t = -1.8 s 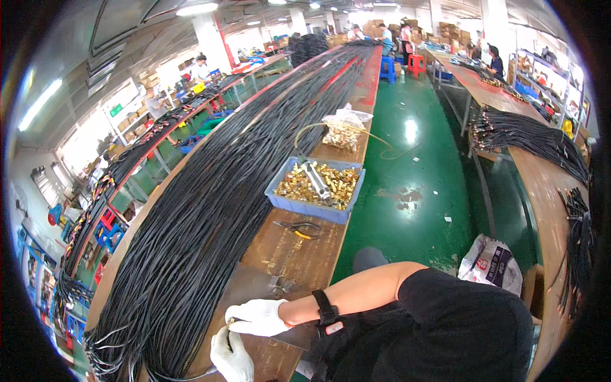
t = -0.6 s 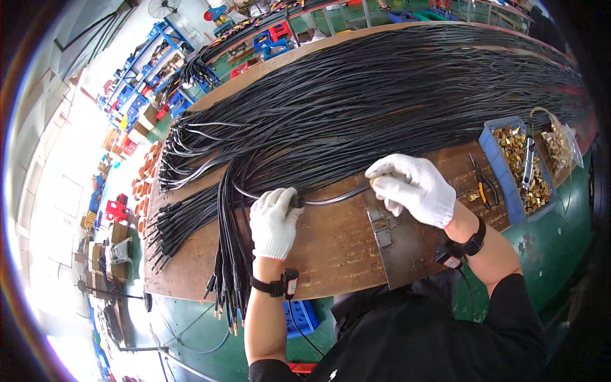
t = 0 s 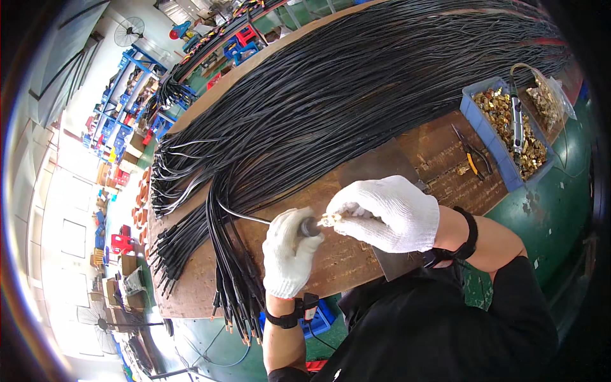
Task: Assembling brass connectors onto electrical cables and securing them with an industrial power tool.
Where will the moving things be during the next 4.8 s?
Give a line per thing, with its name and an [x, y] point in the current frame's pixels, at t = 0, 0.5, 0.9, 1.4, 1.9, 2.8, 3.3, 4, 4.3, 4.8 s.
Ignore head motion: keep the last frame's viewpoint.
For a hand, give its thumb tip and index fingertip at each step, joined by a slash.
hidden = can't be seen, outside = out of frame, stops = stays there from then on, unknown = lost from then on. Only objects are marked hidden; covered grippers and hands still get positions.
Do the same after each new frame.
black cable with sleeve and brass end: [308, 227] [326, 229] [338, 219] [330, 198] [308, 190] [325, 175] [326, 208] [333, 239] [335, 238] [348, 137]
left hand: [321, 238]/[309, 214] [338, 238]/[326, 216] [339, 231]/[332, 213] [340, 209]/[326, 187] [265, 171]/[300, 149] [343, 158]/[349, 157] [286, 186]/[324, 188] [307, 204]/[339, 198] [306, 204]/[338, 199] [317, 252]/[305, 248]
right hand: [343, 225]/[338, 211] [351, 230]/[348, 219] [357, 216]/[354, 207] [334, 186]/[334, 185] [330, 167]/[322, 177] [331, 154]/[326, 167] [357, 193]/[347, 181] [332, 255]/[328, 231] [332, 253]/[326, 237] [396, 150]/[388, 139]

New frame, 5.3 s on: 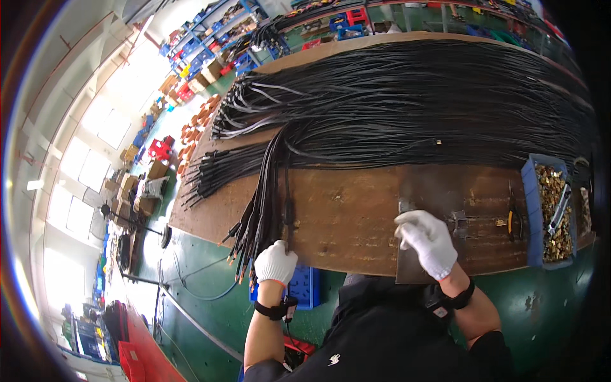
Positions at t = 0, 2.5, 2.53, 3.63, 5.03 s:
black cable with sleeve: [287, 212] [324, 206] [326, 207] [324, 199] [308, 202]
small brass connector: hidden hidden hidden [435, 201] [408, 214]
left hand: [291, 251]/[284, 246] [385, 227]/[390, 218] [385, 227]/[390, 217] [395, 219]/[410, 200] [393, 223]/[396, 213]
right hand: [403, 228]/[396, 224] [543, 178]/[540, 174] [543, 177]/[540, 174] [441, 206]/[436, 194] [414, 219]/[411, 209]

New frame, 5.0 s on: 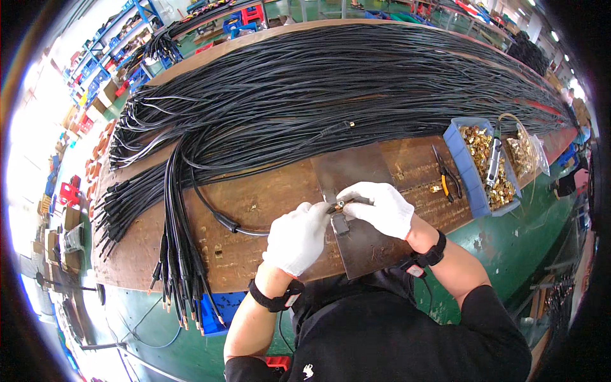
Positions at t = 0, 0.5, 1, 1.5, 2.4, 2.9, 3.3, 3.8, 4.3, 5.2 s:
silver pneumatic screwdriver with air hose: [494, 160] [494, 160] [494, 160] [487, 159] [460, 153] [364, 160] [365, 160] [340, 187] [353, 166] [347, 172]
right hand: [348, 210]/[340, 200] [341, 209]/[337, 203] [339, 207]/[337, 202] [460, 140]/[470, 127] [480, 130]/[474, 115] [343, 171]/[343, 148] [339, 173]/[339, 149] [324, 218]/[318, 207] [317, 183]/[324, 165] [318, 191]/[319, 172]

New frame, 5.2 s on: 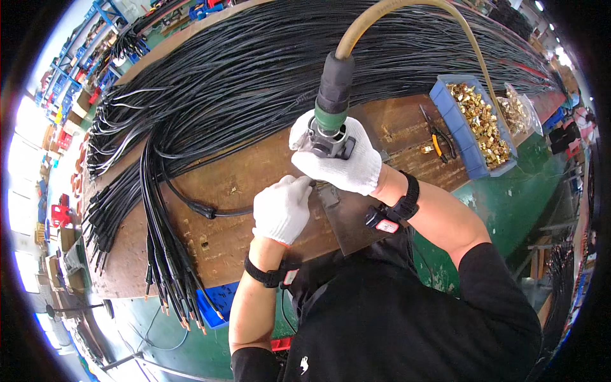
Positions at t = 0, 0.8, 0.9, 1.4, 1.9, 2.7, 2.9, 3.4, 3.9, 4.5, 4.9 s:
black cable with sleeve: [201, 209] [296, 191] [300, 188] [307, 189] [222, 201] [236, 165] [233, 171] [290, 182] [299, 199] [326, 195] [330, 171]
small brass connector: hidden [310, 186] [315, 183] [324, 185] [345, 163] [379, 127] [376, 133] [366, 173] [354, 187] [349, 187] [345, 163]
silver pneumatic screwdriver with air hose: [328, 139] [482, 99] [480, 102] [482, 110] [484, 119] stops
left hand: [307, 188]/[306, 185] [301, 193]/[302, 181] [306, 191]/[305, 178] [314, 191]/[310, 179] [313, 179]/[311, 171] [264, 190]/[236, 152] [246, 190]/[224, 156] [296, 198]/[290, 169] [309, 216]/[295, 185] [334, 211]/[327, 180] [333, 189]/[324, 163]
right hand: [299, 165]/[296, 143] [471, 90]/[473, 99] [468, 96]/[472, 106] [468, 100]/[478, 98] [332, 178]/[323, 165] [386, 119]/[375, 122] [382, 124]/[369, 125] [373, 185]/[366, 163] [362, 200]/[361, 177] [355, 195]/[354, 182] [335, 177]/[329, 157]

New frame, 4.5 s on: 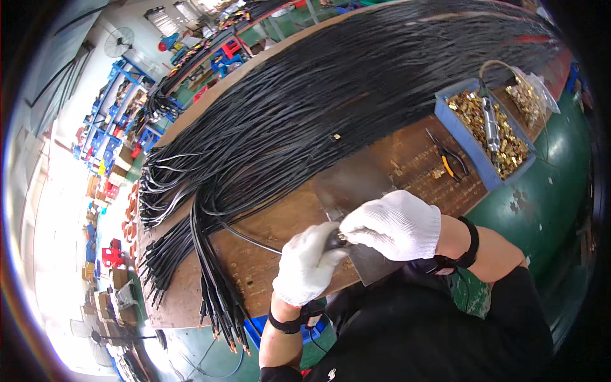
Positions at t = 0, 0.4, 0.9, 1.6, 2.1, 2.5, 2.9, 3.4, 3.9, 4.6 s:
black cable with sleeve: [333, 240] [342, 216] [297, 214] [293, 182] [297, 183] [303, 189] [327, 238] [337, 166] [348, 139] [348, 139]
small brass connector: [343, 235] [352, 208] hidden hidden hidden hidden [327, 240] [358, 153] [363, 129] [363, 129]
left hand: [346, 251]/[336, 226] [346, 232]/[336, 210] [255, 211]/[281, 186] [310, 166]/[318, 176] [317, 168]/[322, 168] [272, 179]/[302, 181] [283, 212]/[324, 202] [284, 223]/[332, 206] [305, 230]/[322, 234] [322, 228]/[332, 234]
right hand: [352, 240]/[348, 230] [341, 224]/[335, 208] [315, 195]/[313, 210] [302, 162]/[298, 173] [305, 166]/[300, 176] [334, 169]/[334, 163] [324, 261]/[318, 233] [345, 181]/[346, 165] [433, 182]/[431, 172] [480, 135]/[490, 124]

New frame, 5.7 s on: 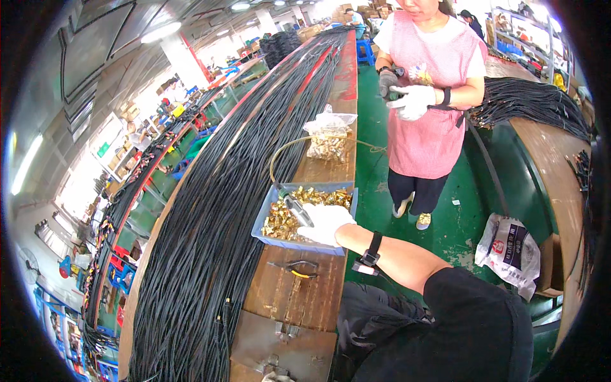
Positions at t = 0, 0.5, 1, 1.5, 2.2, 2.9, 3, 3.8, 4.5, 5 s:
left hand: [265, 379]/[275, 372] [268, 380]/[279, 375] [269, 381]/[279, 375] outside/[280, 380] outside outside outside outside/[267, 380] [273, 381]/[265, 375] [274, 381]/[270, 376]
right hand: [303, 230]/[312, 216] [303, 230]/[311, 216] [304, 229]/[311, 214] [300, 248]/[304, 242] [306, 341]/[301, 341] [309, 354]/[301, 353] [309, 353]/[301, 352] [290, 381]/[282, 372] [283, 377]/[287, 370] [286, 377]/[286, 366]

